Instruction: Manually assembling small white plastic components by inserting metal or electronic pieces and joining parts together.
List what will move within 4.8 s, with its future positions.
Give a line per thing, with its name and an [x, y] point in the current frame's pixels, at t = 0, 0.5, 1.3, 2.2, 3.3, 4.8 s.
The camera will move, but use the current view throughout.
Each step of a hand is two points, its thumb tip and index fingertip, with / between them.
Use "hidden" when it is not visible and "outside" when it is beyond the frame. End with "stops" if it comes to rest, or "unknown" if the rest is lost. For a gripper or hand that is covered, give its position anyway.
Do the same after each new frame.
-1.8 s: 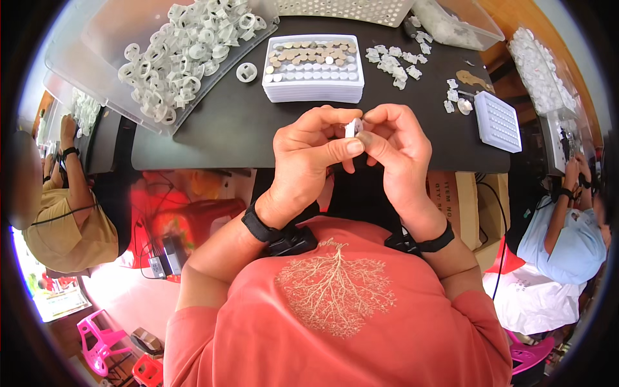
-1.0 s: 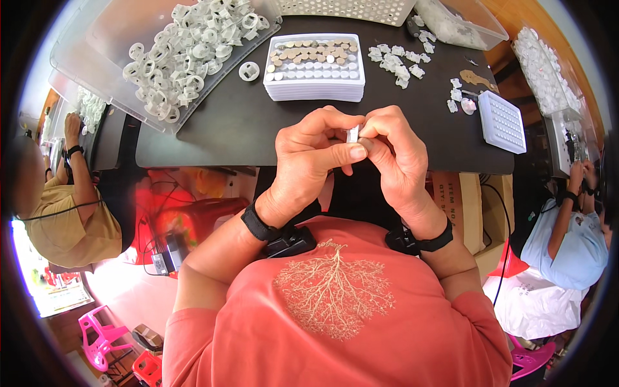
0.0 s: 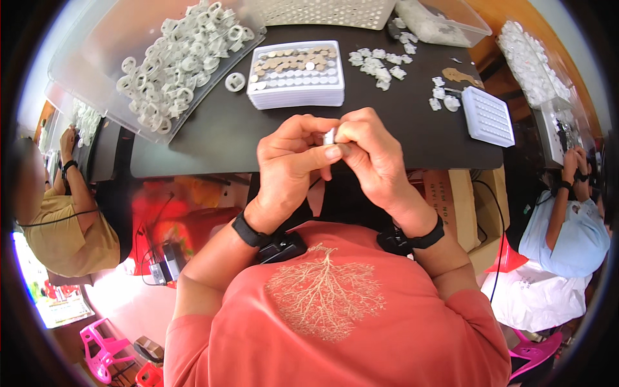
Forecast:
round white plastic housing: [330, 136] [334, 139] [330, 136] [325, 131] [309, 126] [317, 133]
small white plastic cover: hidden [380, 91] [389, 117] [398, 151] [312, 122] [320, 132]
left hand: [337, 148]/[334, 125] [336, 146]/[337, 123] [330, 141]/[331, 121] [317, 134]/[326, 114] [295, 128]/[309, 113] [305, 136]/[310, 123]
right hand: [338, 144]/[340, 141] [396, 100]/[393, 97] [396, 142]/[401, 125] [399, 158]/[403, 152] [318, 119]/[319, 122] [316, 130]/[316, 125]

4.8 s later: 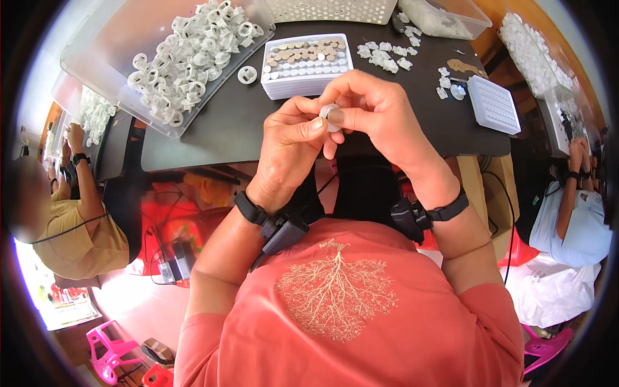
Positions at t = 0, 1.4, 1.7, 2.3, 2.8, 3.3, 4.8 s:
round white plastic housing: [248, 74] [248, 74] [248, 80] [271, 109] [312, 116] [316, 110] [313, 104]
left hand: [319, 120]/[324, 108] [240, 98]/[235, 87] [239, 101]/[237, 86] [253, 108]/[278, 96] [290, 113]/[309, 105] [303, 112]/[315, 105] [296, 103]/[317, 97]
right hand: [330, 114]/[329, 109] [246, 54]/[239, 55] [254, 75]/[247, 77] [277, 111]/[274, 105] [321, 132]/[315, 109] [326, 126]/[319, 104] [335, 57]/[335, 55]

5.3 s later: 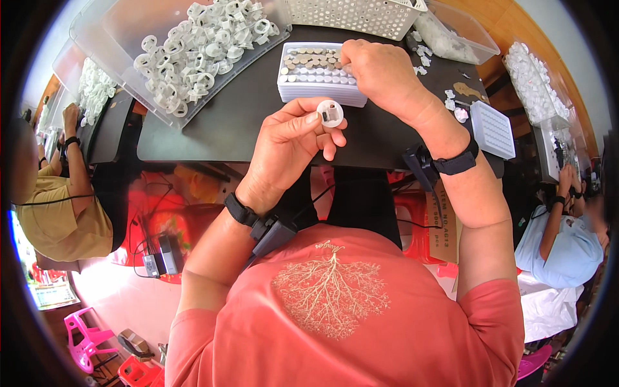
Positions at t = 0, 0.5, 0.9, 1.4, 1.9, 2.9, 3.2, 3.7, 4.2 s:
round white plastic housing: [330, 113] [327, 109] [327, 112] [322, 108] [315, 95] [321, 117] stops
silver button cell battery: hidden hidden [350, 66] [355, 76] [346, 88] [326, 115] [325, 117] stops
left hand: [312, 109]/[331, 105] [308, 105]/[328, 101] [308, 108]/[327, 103] [305, 105]/[326, 101] [300, 92]/[316, 89] [308, 111]/[323, 106] stops
right hand: [356, 66]/[353, 63] [366, 65]/[363, 67] [358, 66]/[355, 62] [362, 81]/[363, 75] [310, 156]/[304, 152] [338, 114]/[337, 109] [333, 118]/[332, 113] [334, 120]/[334, 120] [331, 121]/[335, 123]

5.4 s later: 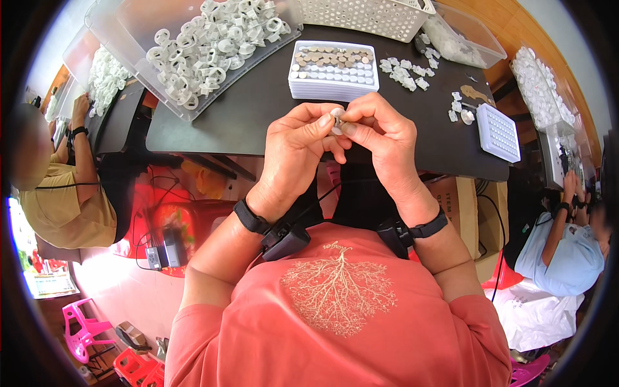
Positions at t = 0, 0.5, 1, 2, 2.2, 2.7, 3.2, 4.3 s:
round white plastic housing: [338, 121] [333, 118] [332, 118] [325, 109] [321, 110] [315, 106] [316, 106] [321, 108]
silver button cell battery: hidden hidden hidden hidden hidden [303, 76] [323, 101] [328, 110]
left hand: [324, 112]/[338, 110] [322, 113]/[334, 107] [321, 113]/[334, 107] [314, 105]/[326, 103] [306, 103]/[321, 101] [300, 100]/[317, 98] [300, 100]/[315, 97] [307, 102]/[320, 99]
right hand: [344, 125]/[349, 125] [341, 123]/[346, 124] [340, 119]/[343, 120] [332, 74]/[332, 71] [312, 73]/[315, 70] [313, 79]/[314, 73] [329, 103]/[334, 105] [335, 121]/[337, 118]

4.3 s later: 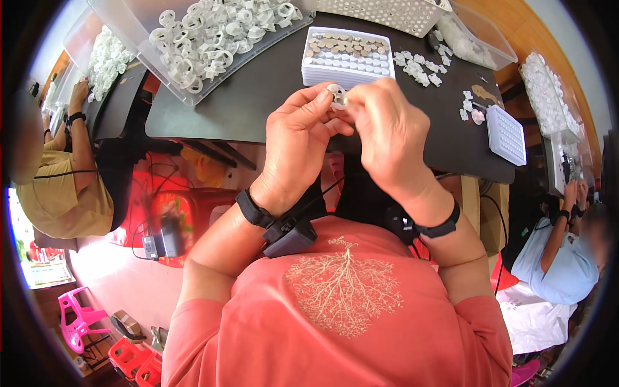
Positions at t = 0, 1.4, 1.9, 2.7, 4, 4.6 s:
round white plastic housing: [337, 97] [339, 104] [351, 110] [362, 115] [356, 109] [359, 110]
left hand: [321, 90]/[335, 88] [326, 94]/[342, 96] [340, 109]/[349, 100] [365, 127]/[368, 105] [353, 118]/[359, 101] [358, 120]/[364, 103]
right hand: [351, 112]/[354, 108] [344, 103]/[351, 106] [358, 109]/[358, 110] [372, 113]/[366, 112] [365, 124]/[366, 116] [370, 118]/[368, 114]

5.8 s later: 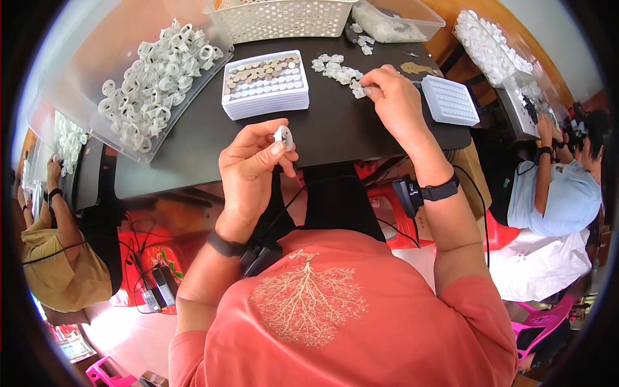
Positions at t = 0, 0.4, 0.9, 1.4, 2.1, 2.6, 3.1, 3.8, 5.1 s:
round white plastic housing: [284, 138] [284, 138] [282, 135] [273, 126] [271, 127] [272, 130] [280, 134] outside hidden
small white plastic cover: [359, 92] [360, 99] [359, 97] [281, 123] [272, 125] [275, 129] [283, 132] hidden hidden
left hand: [280, 141]/[285, 123] [279, 141]/[284, 122] [274, 137]/[281, 119] [259, 128]/[274, 114] [257, 129]/[271, 116] [259, 130]/[271, 119] [268, 134]/[277, 123] [224, 124]/[233, 114] [174, 138]/[174, 128]
right hand: [367, 91]/[365, 89] [372, 98]/[369, 98] [360, 99]/[364, 96] [281, 119]/[280, 122] [278, 118]/[279, 120] [279, 124]/[283, 126] [282, 126]/[288, 126] outside [179, 112]/[173, 112]

